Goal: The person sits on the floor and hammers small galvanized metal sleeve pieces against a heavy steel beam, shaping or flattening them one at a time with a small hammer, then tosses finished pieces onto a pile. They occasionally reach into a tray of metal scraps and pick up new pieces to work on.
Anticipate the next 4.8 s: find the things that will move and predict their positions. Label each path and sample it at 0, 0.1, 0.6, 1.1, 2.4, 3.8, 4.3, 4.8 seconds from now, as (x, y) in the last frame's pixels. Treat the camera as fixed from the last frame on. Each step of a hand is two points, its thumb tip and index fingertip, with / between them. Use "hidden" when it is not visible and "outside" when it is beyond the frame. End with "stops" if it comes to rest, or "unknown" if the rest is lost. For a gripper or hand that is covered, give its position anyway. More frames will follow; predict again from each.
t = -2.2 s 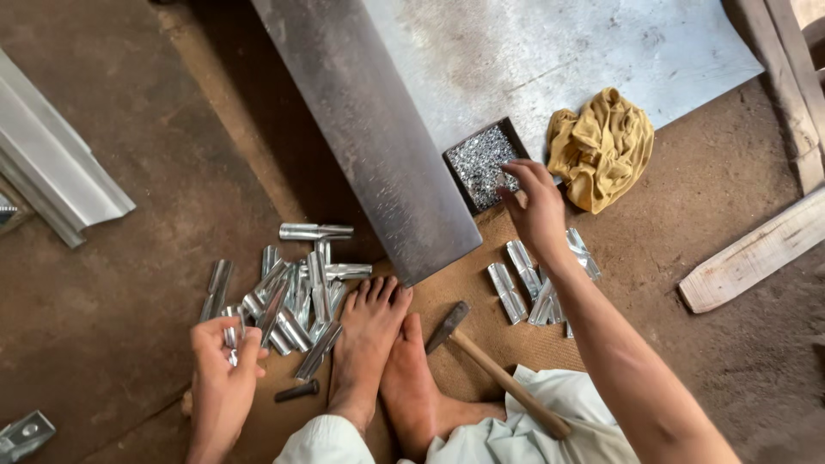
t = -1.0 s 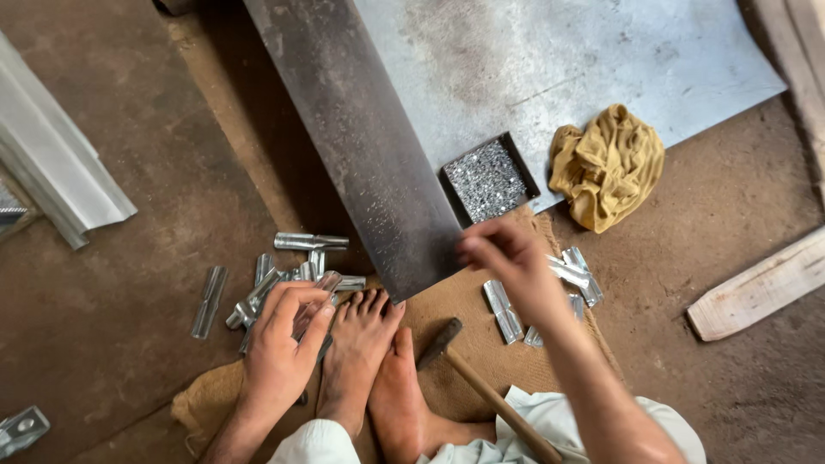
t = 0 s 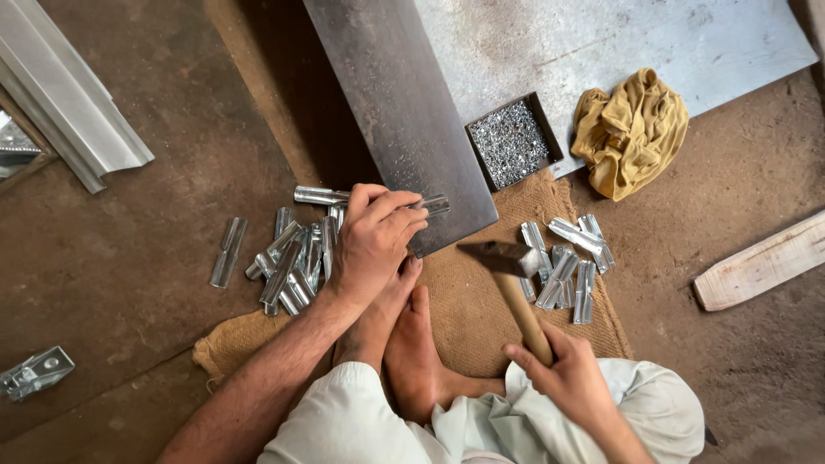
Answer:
small wooden-handled hammer: (518, 303) (515, 279) (506, 246) (586, 316) (503, 349) (640, 353) (495, 338) (501, 348)
galvanized metal sleeve: (415, 210) (414, 209) (415, 212) (415, 210) (388, 191) (398, 192) (207, 150) (217, 164)
galvanized metal sleeve: (228, 251) (228, 251) (228, 251) (228, 251) (228, 251) (228, 251) (228, 251) (278, 221)
left hand: (420, 227)/(420, 214) (420, 226)/(421, 216) (421, 227)/(422, 209) (415, 245)/(421, 212) (370, 179)/(370, 186) (387, 178)/(385, 184) (191, 141)/(198, 156) (287, 228)/(285, 207)
right hand: (510, 351)/(529, 354) (514, 340)/(526, 349) (523, 292)/(536, 309) (523, 294)/(528, 287) (474, 282)/(494, 252) (554, 316)/(549, 313) (504, 330)/(507, 336) (470, 248)/(471, 242)

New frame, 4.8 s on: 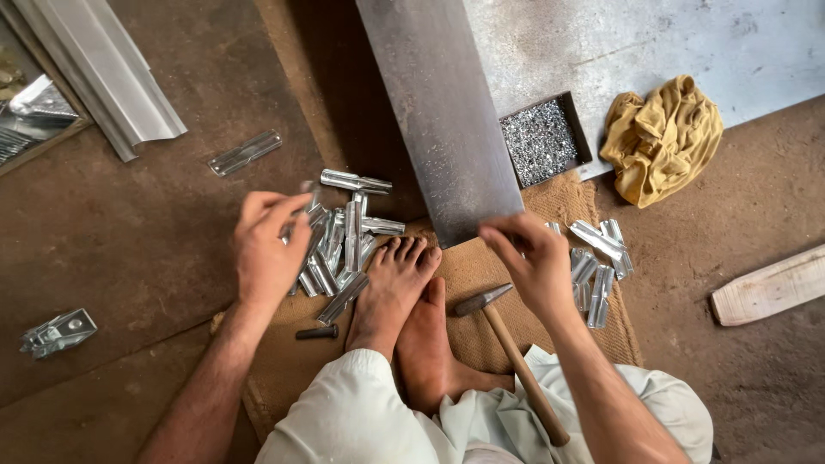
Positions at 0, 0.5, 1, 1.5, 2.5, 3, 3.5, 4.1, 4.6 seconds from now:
small wooden-handled hammer: (513, 351) (512, 346) (531, 271) (571, 279) (527, 356) (513, 352) (508, 344) (543, 281) (647, 305)
galvanized metal sleeve: (302, 210) (437, 194) (438, 193) (437, 194) (411, 210) (368, 184) (408, 184) (410, 188) (419, 187)
left hand: (308, 218)/(307, 197) (439, 211)/(442, 197) (430, 220)/(441, 200) (432, 235)/(442, 200) (407, 199)/(405, 197) (352, 179)/(356, 186) (394, 173)/(395, 180) (399, 175)/(399, 180) (410, 177)/(404, 179)
right hand: (488, 249)/(489, 243) (492, 311)/(523, 283) (532, 323)/(536, 343) (550, 296)/(564, 304) (503, 292)/(503, 290) (459, 211)/(466, 200) (484, 347)/(502, 330) (530, 295)/(534, 307) (582, 315)/(574, 308)

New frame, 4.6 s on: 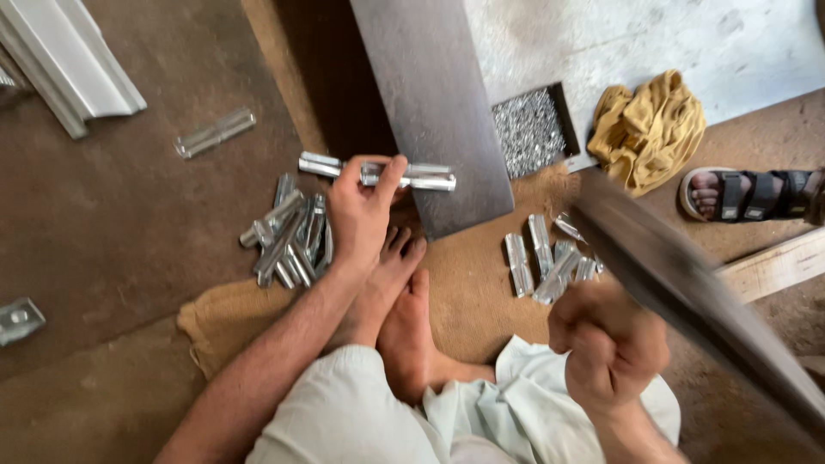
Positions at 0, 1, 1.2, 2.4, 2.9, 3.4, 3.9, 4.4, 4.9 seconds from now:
small wooden-handled hammer: (644, 309) (497, 349) (497, 349) (514, 264) (554, 262) (524, 275) (489, 357) (489, 357) (505, 334)
galvanized metal sleeve: (407, 177) (188, 107) stops
galvanized metal sleeve: (329, 165) (346, 172) (338, 177) (426, 183) (426, 184) (425, 186) (393, 201) (382, 173) (399, 176)
left hand: (398, 166)/(391, 167) (345, 163)/(354, 159) (345, 185)/(349, 168) (429, 200)/(428, 189) (420, 220)/(429, 193) (420, 237)/(436, 192) (380, 180)/(379, 188) (363, 161)/(367, 166) (387, 162)/(385, 166)
right hand: (575, 316)/(566, 306) (472, 275)/(465, 266) (467, 220)/(465, 208) (511, 317)/(523, 331) (536, 276)/(554, 280) (522, 294)/(520, 315) (485, 285)/(481, 281) (440, 225)/(465, 197) (487, 339)/(478, 332)

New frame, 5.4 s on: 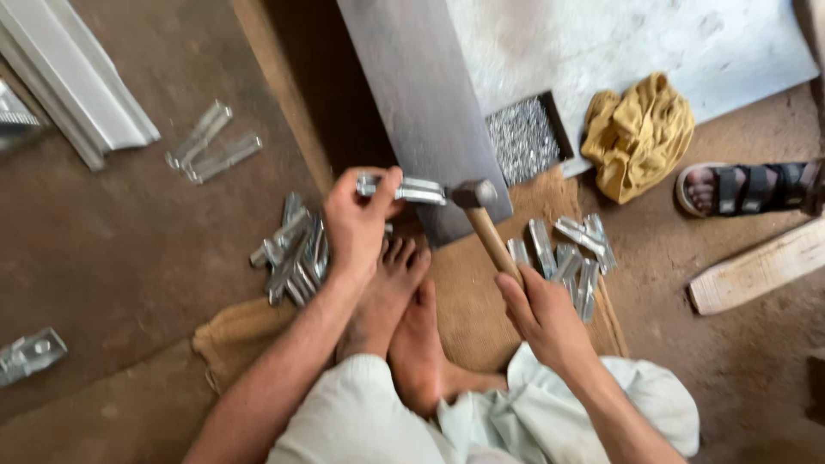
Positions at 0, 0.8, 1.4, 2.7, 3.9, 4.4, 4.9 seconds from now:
small wooden-handled hammer: (494, 245) (584, 312) (506, 350) (514, 340) (513, 274) (486, 350) (491, 351)
galvanized metal sleeve: (402, 189) (411, 188) (194, 136) stops
galvanized metal sleeve: (289, 264) (289, 264) (275, 235) (412, 193) (420, 191) (399, 204) (379, 182)
left hand: (394, 175)/(389, 178) (408, 173)/(401, 177) (285, 236)/(253, 220) (420, 207)/(417, 197) (418, 196)/(425, 188) (393, 180)/(390, 188) (365, 167)/(349, 176)
right hand: (508, 287)/(517, 306) (521, 284)/(523, 284) (516, 300)/(512, 313) (497, 344)/(494, 346) (508, 292)/(513, 317) (466, 303)/(475, 300) (447, 207)/(448, 191)

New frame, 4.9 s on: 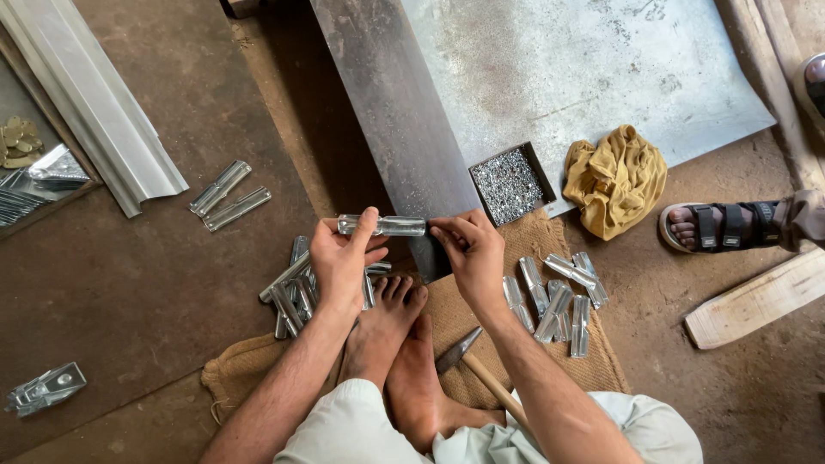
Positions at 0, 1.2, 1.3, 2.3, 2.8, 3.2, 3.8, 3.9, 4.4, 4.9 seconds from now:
small wooden-handled hammer: (490, 384) (492, 273) (510, 283) (485, 379) (494, 379) (494, 379) (508, 355) (510, 321) (490, 282) (564, 349)
galvanized metal sleeve: (382, 226) (398, 224) (400, 224) (177, 107) stops
galvanized metal sleeve: (286, 276) (286, 276) (286, 276) (291, 271) (301, 260) (305, 258) (416, 233) (417, 234) (414, 238) (421, 236)
left hand: (369, 213)/(356, 222) (392, 209)/(372, 220) (394, 207)/(375, 219) (306, 271)/(286, 262) (310, 261)/(300, 257) (316, 266)/(304, 253) (420, 246)/(424, 234) (422, 244)/(424, 232) (414, 252)/(419, 235) (419, 283)/(425, 241)
right hand: (444, 248)/(444, 233) (499, 311)/(513, 322) (504, 311)/(518, 315) (474, 358)/(478, 356) (454, 261)/(457, 251) (459, 261)/(471, 251) (507, 387)/(495, 369) (510, 374)/(513, 373) (497, 321)/(516, 332) (520, 318)/(517, 330)

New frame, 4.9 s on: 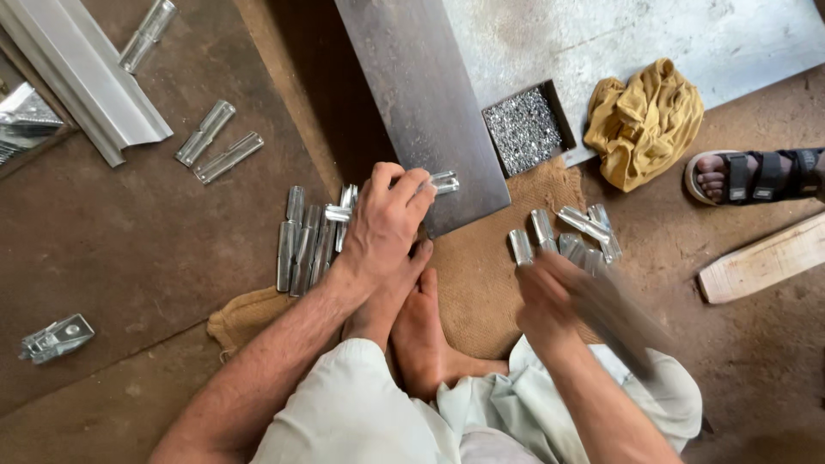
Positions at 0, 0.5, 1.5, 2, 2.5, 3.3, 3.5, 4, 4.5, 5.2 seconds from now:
small wooden-handled hammer: (574, 307) (512, 351) (501, 335) (511, 258) (524, 271) (567, 260) (504, 230) (502, 331) stops
galvanized metal sleeve: (425, 186) (395, 208) (404, 174) (404, 173) (405, 174) (415, 172) (414, 173) (227, 119) stops
galvanized metal sleeve: (285, 256) (285, 256) (285, 256) (285, 256) (285, 256) (285, 256) (285, 256) (285, 256) (276, 252) (380, 197)
left hand: (422, 236)/(430, 191) (404, 192)/(404, 188) (387, 159)/(389, 172) (392, 159)/(392, 174) (394, 158)/(391, 171) (403, 161)/(398, 174) (408, 155)/(397, 176) (264, 186)/(246, 180) (292, 244)/(265, 230) (389, 209)/(389, 191)
right hand: (529, 274)/(525, 286) (508, 310)/(501, 308) (484, 316)/(505, 289) (516, 303)/(516, 319) (504, 267)/(513, 275) (538, 279)/(545, 292) (504, 277)/(510, 274) (524, 297)/(519, 307) (473, 227)/(472, 220) (482, 328)/(500, 299)

